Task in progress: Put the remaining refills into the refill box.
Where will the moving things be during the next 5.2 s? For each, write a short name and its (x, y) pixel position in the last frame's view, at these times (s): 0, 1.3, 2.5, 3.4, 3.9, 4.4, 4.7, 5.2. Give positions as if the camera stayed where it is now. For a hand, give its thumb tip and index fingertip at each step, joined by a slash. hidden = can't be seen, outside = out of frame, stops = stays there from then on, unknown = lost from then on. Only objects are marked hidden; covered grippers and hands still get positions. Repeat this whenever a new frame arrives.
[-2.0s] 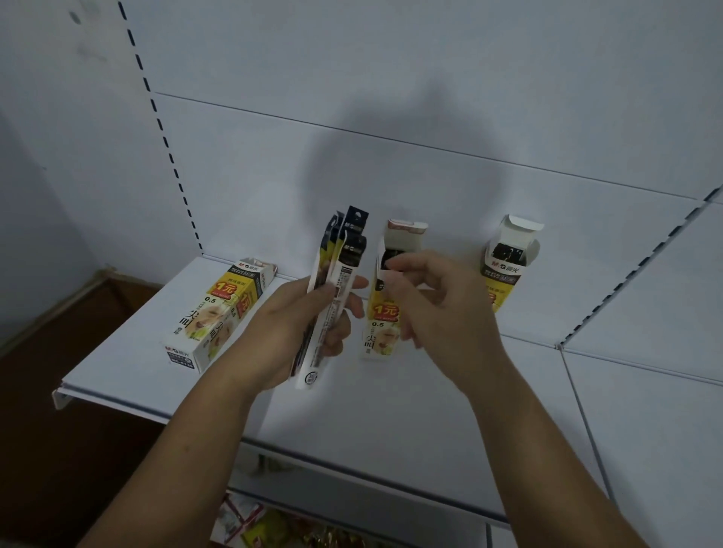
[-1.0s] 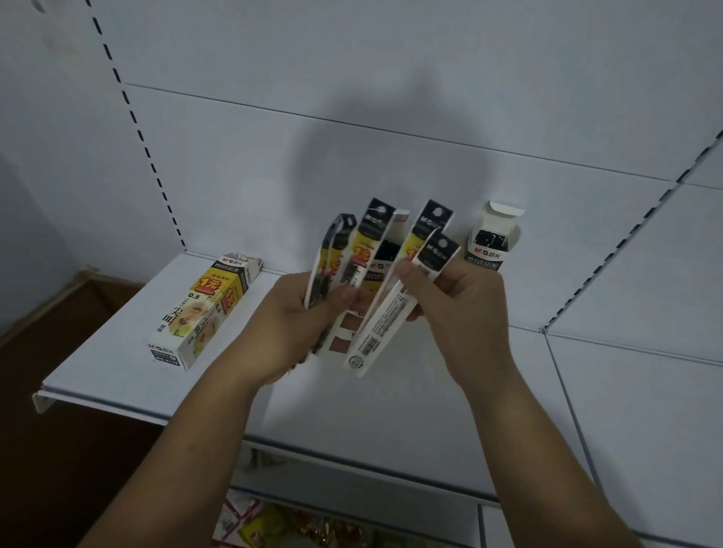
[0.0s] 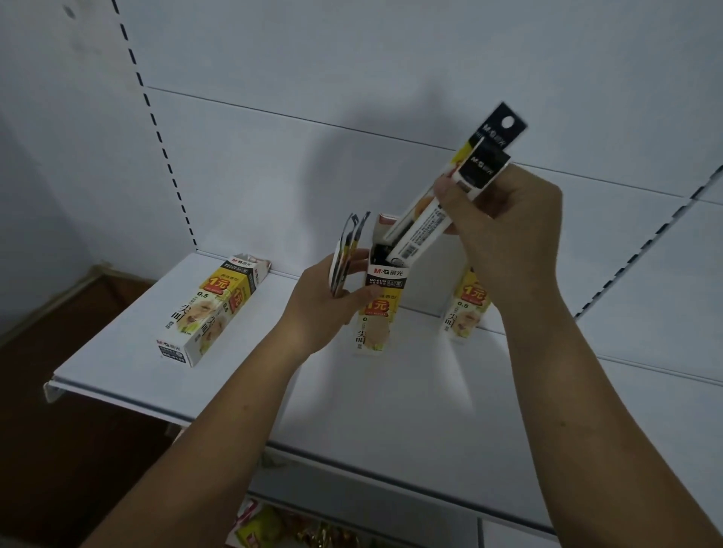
bunch of pen refill packets: (346, 258) (345, 259) (348, 259) (358, 291) (302, 258) (345, 241) stops
pair of pen refill packets: (446, 194) (388, 251) hidden hidden hidden hidden hidden hidden
pair of pen refill packets: hidden hidden hidden hidden (467, 219) (430, 192) (442, 183) (399, 230)
left hand: (375, 284)/(370, 255) (371, 288)/(368, 260) (375, 287)/(373, 257) (366, 280)/(378, 332) (316, 263)/(340, 266) (383, 280)/(382, 254) stops
right hand: (446, 180)/(445, 179) (385, 248)/(376, 246) (409, 251)/(381, 255) (375, 272)/(365, 283) (479, 210)/(473, 215) (435, 179)/(438, 182) (449, 170)/(455, 182) (390, 235)/(397, 233)

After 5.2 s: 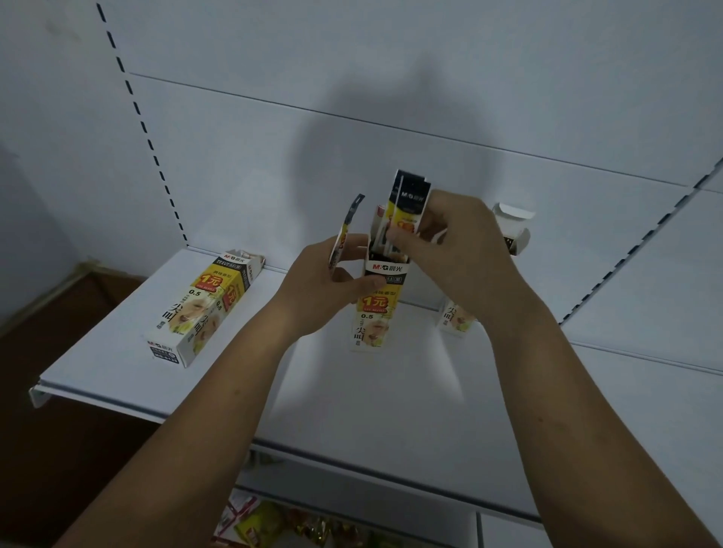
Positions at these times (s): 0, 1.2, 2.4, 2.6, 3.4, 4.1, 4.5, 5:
bunch of pen refill packets: (342, 237) (341, 239) (342, 239) (342, 240) (340, 237) (329, 266) (418, 225) (437, 192)
pair of pen refill packets: (399, 224) (381, 248) hidden hidden hidden hidden hidden hidden
left hand: (381, 276)/(383, 245) (378, 278)/(379, 244) (383, 277)/(384, 243) (381, 278)/(383, 242) (379, 276)/(378, 242) (348, 255)/(347, 294) (398, 269)/(379, 289) (388, 301)/(379, 258)
right hand: (389, 229)/(396, 226) (390, 246)/(387, 257) (373, 279)/(385, 276) (369, 281)/(386, 280) (392, 256)/(389, 243) (400, 236)/(391, 221) (446, 202)/(440, 209) (453, 164)/(449, 171)

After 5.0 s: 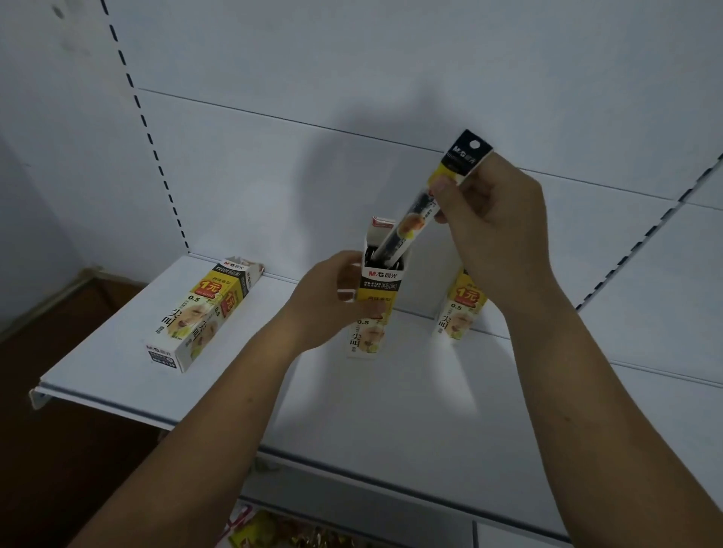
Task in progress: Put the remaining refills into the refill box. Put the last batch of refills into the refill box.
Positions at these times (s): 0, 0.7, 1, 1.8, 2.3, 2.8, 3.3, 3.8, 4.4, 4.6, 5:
bunch of pen refill packets: (427, 203) (389, 237) (382, 255) hidden hidden hidden hidden hidden hidden hidden hidden
left hand: (382, 308)/(374, 266) (380, 307)/(376, 274) (379, 298)/(377, 271) (377, 297)/(378, 269) (378, 296)/(378, 270) (378, 298)/(378, 269) (380, 294)/(379, 263) (338, 294)/(334, 281) (629, 512)/(601, 458) outside unknown
right hand: (442, 177)/(439, 183) (389, 224)/(389, 213) (380, 251)/(371, 248) (379, 248)/(393, 284) (376, 234)/(370, 270) (392, 227)/(377, 271) (381, 230)/(376, 276) (414, 275)/(410, 280) outside/(706, 519) outside unknown

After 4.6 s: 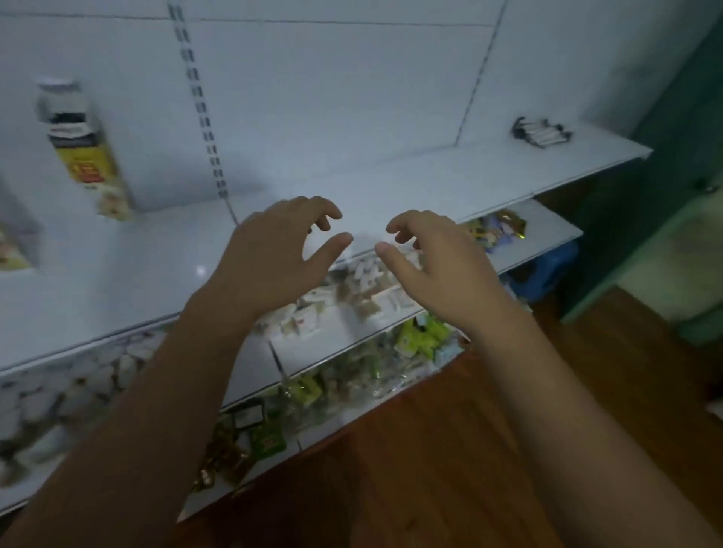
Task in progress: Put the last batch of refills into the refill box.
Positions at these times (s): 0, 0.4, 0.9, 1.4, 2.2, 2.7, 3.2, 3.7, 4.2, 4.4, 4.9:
bunch of pen refill packets: (544, 134) (544, 134) (544, 134) (544, 134) (544, 134) (544, 134) (547, 142) (552, 136) (559, 107) (569, 109) (557, 111)
pen refill packet: hidden hidden hidden hidden hidden (584, 125) (567, 141) (573, 139) (580, 122) (584, 114) hidden
pen refill packet: hidden hidden hidden hidden hidden hidden hidden (586, 134) (586, 134) (586, 134) (573, 142)
left hand: (348, 232)/(341, 218) (598, 260)/(581, 239) (682, 201)/(674, 187) (689, 161)/(677, 154) (580, 135)/(568, 126) (567, 143)/(556, 132) (561, 146)/(547, 143) (562, 139)/(562, 136) (579, 102)/(574, 108) (594, 108)/(586, 109) (573, 106)/(575, 112)
right hand: (381, 243)/(389, 231) (614, 275)/(618, 260) (691, 217)/(711, 202) (711, 168)/(719, 154) (619, 117)/(613, 109) (592, 121)/(584, 119) (579, 138)/(570, 136) (584, 137)/(586, 138) (587, 115)/(587, 115) (583, 109)/(587, 111) (569, 148)/(559, 140)

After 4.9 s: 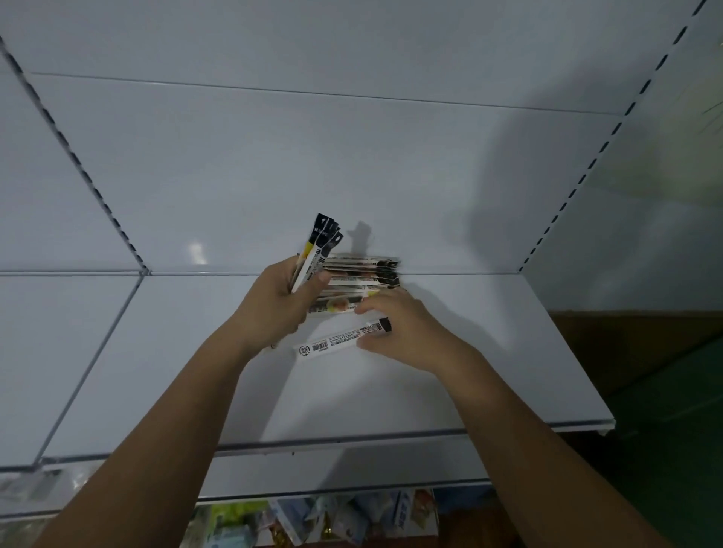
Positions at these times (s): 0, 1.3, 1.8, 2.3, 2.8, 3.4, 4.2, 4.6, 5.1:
bunch of pen refill packets: (310, 264) (310, 297) (284, 292) (273, 291) (272, 284) (282, 284) (164, 353) outside outside
pair of pen refill packets: (345, 301) (345, 301) (332, 310) (341, 311) (349, 312) (354, 298) (255, 325) outside outside
left hand: (326, 268)/(330, 281) (341, 297)/(335, 313) (301, 283)/(298, 299) (295, 281)/(290, 296) (293, 276)/(293, 290) (321, 299)/(312, 291) (164, 330)/(187, 334) outside unknown
right hand: (357, 341)/(355, 314) (333, 310)/(331, 281) (345, 322)/(345, 298) (354, 321)/(350, 315) (365, 306)/(360, 317) (368, 295)/(368, 279) (248, 312)/(240, 314) outside outside

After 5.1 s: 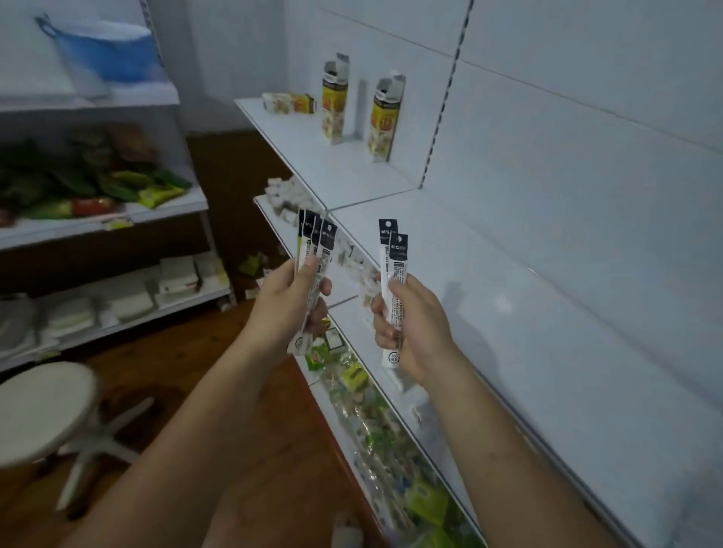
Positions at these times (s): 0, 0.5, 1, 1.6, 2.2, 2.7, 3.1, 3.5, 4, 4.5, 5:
bunch of pen refill packets: (310, 277) (245, 171) (202, 110) (262, 76) (313, 74) (327, 81) stops
pair of pen refill packets: (393, 294) (297, 172) (242, 123) (292, 99) (324, 79) (343, 37) (345, 39) (340, 51) (346, 40) (336, 44) (339, 49)
left hand: (314, 258)/(326, 279) (250, 157)/(259, 172) (205, 97)/(215, 116) (272, 81)/(268, 87) (321, 91)/(325, 80) (327, 99)/(335, 86) stops
right hand: (388, 285)/(377, 285) (297, 168)/(286, 172) (244, 121)/(239, 129) (296, 100)/(292, 100) (323, 78)/(325, 88) (345, 39)/(343, 35) (347, 42)/(345, 43) (340, 56)/(338, 64) (347, 43)/(344, 50) (334, 46)/(336, 54) (338, 51)/(338, 61)

